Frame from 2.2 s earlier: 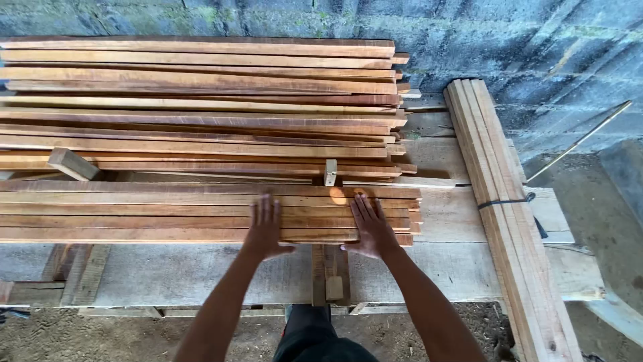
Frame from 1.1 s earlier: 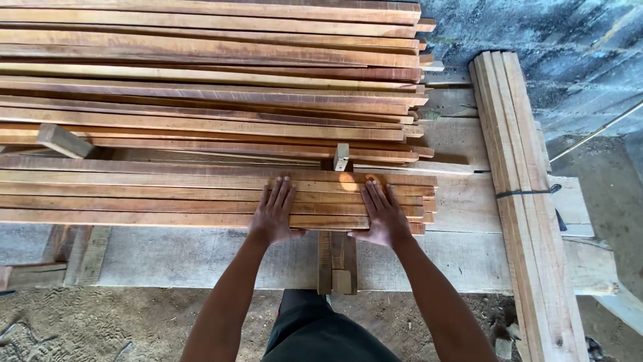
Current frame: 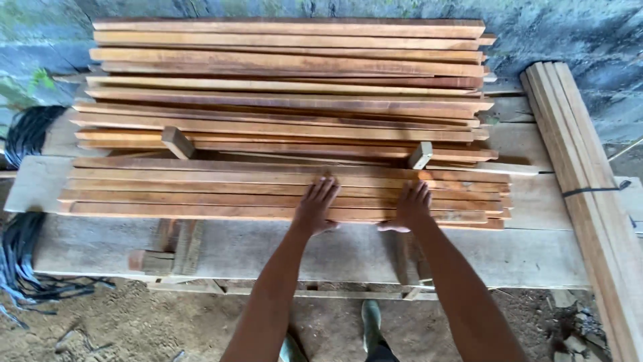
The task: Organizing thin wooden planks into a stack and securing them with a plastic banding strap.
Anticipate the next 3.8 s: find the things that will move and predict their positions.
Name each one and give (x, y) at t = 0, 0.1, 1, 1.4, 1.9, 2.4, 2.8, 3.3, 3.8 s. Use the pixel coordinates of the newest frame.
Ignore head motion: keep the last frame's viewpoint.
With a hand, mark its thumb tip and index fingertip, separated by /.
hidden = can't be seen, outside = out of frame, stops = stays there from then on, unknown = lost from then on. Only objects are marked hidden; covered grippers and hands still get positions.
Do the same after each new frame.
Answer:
thin orange wooden plank: (273, 212) (273, 212) (276, 204) (267, 208) (267, 208) (267, 208) (267, 208) (267, 208) (260, 207)
thin brown wooden plank: (281, 200) (281, 200) (280, 193) (272, 196) (272, 196) (272, 196) (272, 196) (272, 196) (262, 195)
thin golden wooden plank: (283, 189) (283, 189) (282, 183) (274, 185) (274, 185) (274, 185) (274, 185) (274, 185) (265, 185)
thin dark reddish wooden plank: (289, 168) (289, 168) (286, 162) (280, 165) (280, 165) (280, 165) (280, 165) (280, 165) (269, 165)
left hand: (334, 227)/(338, 186) (310, 225)/(313, 184) (238, 215)/(238, 171) (236, 214)/(237, 170) (238, 217)/(236, 170) (238, 221)/(232, 170) (175, 218)/(175, 170) (146, 214)/(142, 170) (147, 210)/(145, 167)
right hand: (379, 232)/(408, 180) (352, 233)/(379, 179) (321, 217)/(326, 174) (320, 220)/(327, 176) (321, 221)/(327, 175) (299, 225)/(312, 177) (223, 224)/(230, 174) (213, 216)/(216, 168) (201, 212)/(209, 169)

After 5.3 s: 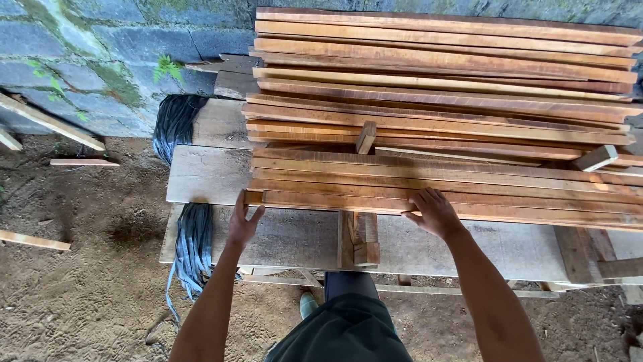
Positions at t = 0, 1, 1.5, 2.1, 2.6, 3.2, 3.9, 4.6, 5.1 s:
left hand: (266, 208)/(243, 190) (264, 201)/(257, 203) (269, 196)/(263, 202) (240, 202)/(242, 191) (243, 200)/(243, 186) (245, 201)/(244, 186) (243, 199)/(246, 186) (246, 196)/(245, 184) (250, 180)/(251, 178)
right hand: (405, 214)/(410, 202) (409, 213)/(413, 205) (411, 214)/(415, 201) (408, 211)/(409, 199) (394, 210)/(396, 201) (400, 207)/(400, 198) (400, 206)/(404, 192) (403, 202)/(400, 193) (398, 190)/(397, 182)

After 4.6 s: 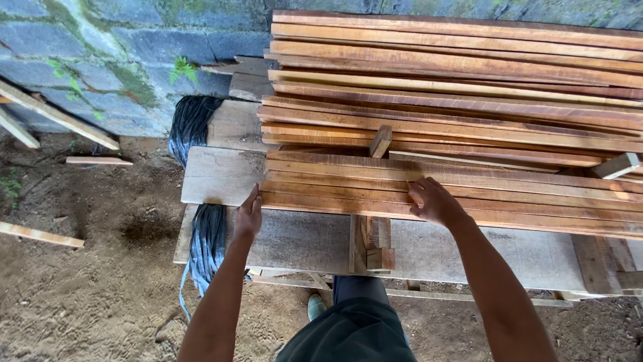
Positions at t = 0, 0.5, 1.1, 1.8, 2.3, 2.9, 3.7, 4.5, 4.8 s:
thin golden wooden plank: (472, 194) (471, 195) (470, 190) (472, 192) (473, 192) (469, 191) (462, 189) (467, 190) (461, 188)
left hand: (259, 197)/(258, 185) (263, 181)/(263, 179) (268, 174)/(265, 175) (265, 181)/(265, 187) (269, 178)/(268, 186) (252, 174)/(264, 170) (256, 180)/(257, 170) (262, 173)/(260, 170) (261, 175)/(262, 166)
right hand: (416, 207)/(413, 198) (411, 194)/(410, 187) (403, 191)/(406, 178) (412, 194)/(411, 180) (412, 194)/(412, 181) (406, 193)/(407, 179) (386, 194)/(384, 181) (393, 189)/(390, 183) (399, 183)/(399, 167)

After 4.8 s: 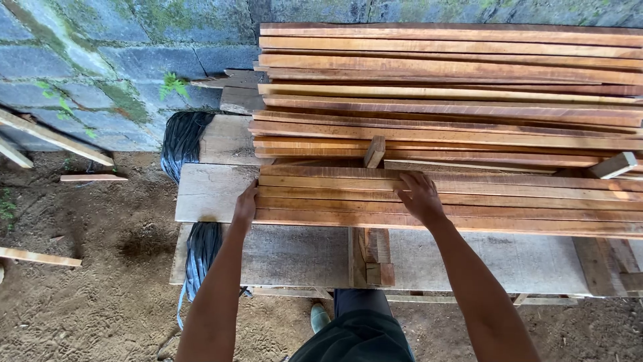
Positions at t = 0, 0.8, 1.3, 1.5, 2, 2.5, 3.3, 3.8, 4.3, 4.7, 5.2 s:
left hand: (257, 190)/(258, 179) (256, 187)/(261, 175) (257, 184)/(258, 177) (259, 173)/(261, 169) (263, 171)/(264, 172) (266, 168)/(268, 171) (272, 173)/(272, 178) (272, 171)/(271, 177) (265, 170)/(268, 179) (260, 166)/(260, 177) (260, 169)/(260, 178)
right hand: (398, 192)/(397, 176) (396, 197)/(404, 181) (395, 189)/(403, 181) (405, 178)/(408, 164) (408, 178)/(411, 172) (411, 180)/(413, 170) (419, 178)/(421, 172) (416, 178)/(418, 172) (415, 175)/(418, 171) (413, 177)/(416, 173) (409, 178)/(413, 173)

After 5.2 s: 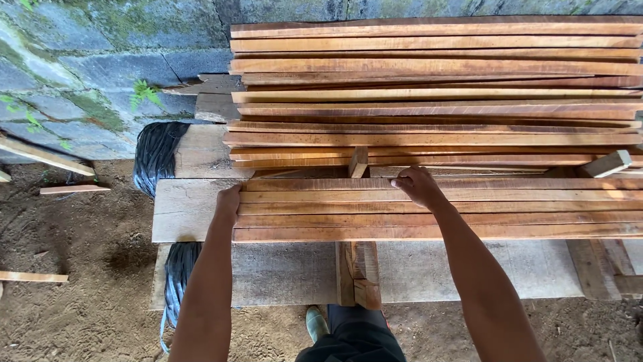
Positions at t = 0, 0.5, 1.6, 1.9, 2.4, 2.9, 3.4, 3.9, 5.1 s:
left hand: (240, 183)/(241, 191) (235, 181)/(242, 183) (296, 212)/(288, 187) (309, 248)/(303, 202) (312, 247)/(301, 199) (372, 254)/(373, 203) (381, 246)/(378, 195) (377, 246)/(376, 195) (415, 241)/(424, 194)
right hand: (394, 185)/(399, 180) (389, 184)/(393, 179) (377, 223)/(387, 185) (374, 243)/(378, 198) (372, 242)/(381, 200) (373, 248)/(385, 198) (438, 246)/(441, 200) (538, 249)/(557, 196) (544, 237)/(548, 192)

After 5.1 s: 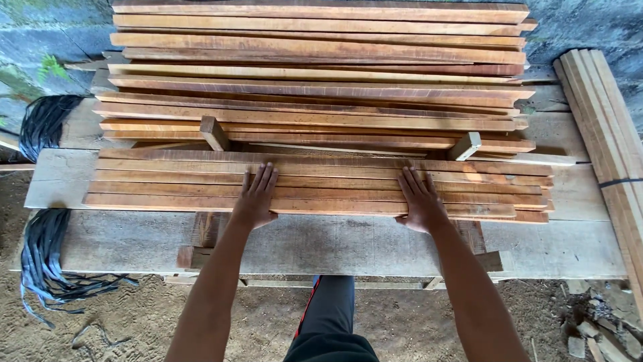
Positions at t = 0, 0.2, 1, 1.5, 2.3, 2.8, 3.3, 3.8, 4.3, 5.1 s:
thin orange wooden plank: (301, 205) (299, 208) (295, 207) (297, 207) (293, 231) (293, 241) (295, 238) (295, 246) stops
thin brown wooden plank: (311, 193) (311, 193) (311, 193) (311, 193) (311, 193) (311, 193) (311, 193) (311, 193) (309, 213) (315, 210)
left hand: (273, 216)/(276, 169) (272, 220)/(278, 174) (258, 213)/(285, 180) (258, 213)/(283, 180) (258, 226)/(279, 200) (256, 230)/(275, 209) (257, 231)/(263, 222) (263, 237)/(264, 226) (265, 219)/(263, 218) (255, 216)/(255, 201)
right hand: (398, 220)/(398, 174) (397, 223)/(397, 181) (407, 222)/(397, 183) (407, 218)/(395, 181) (407, 233)/(396, 196) (408, 238)/(399, 201) (406, 243)/(402, 217) (406, 245)/(407, 231) (395, 230)/(401, 227) (414, 221)/(414, 207)

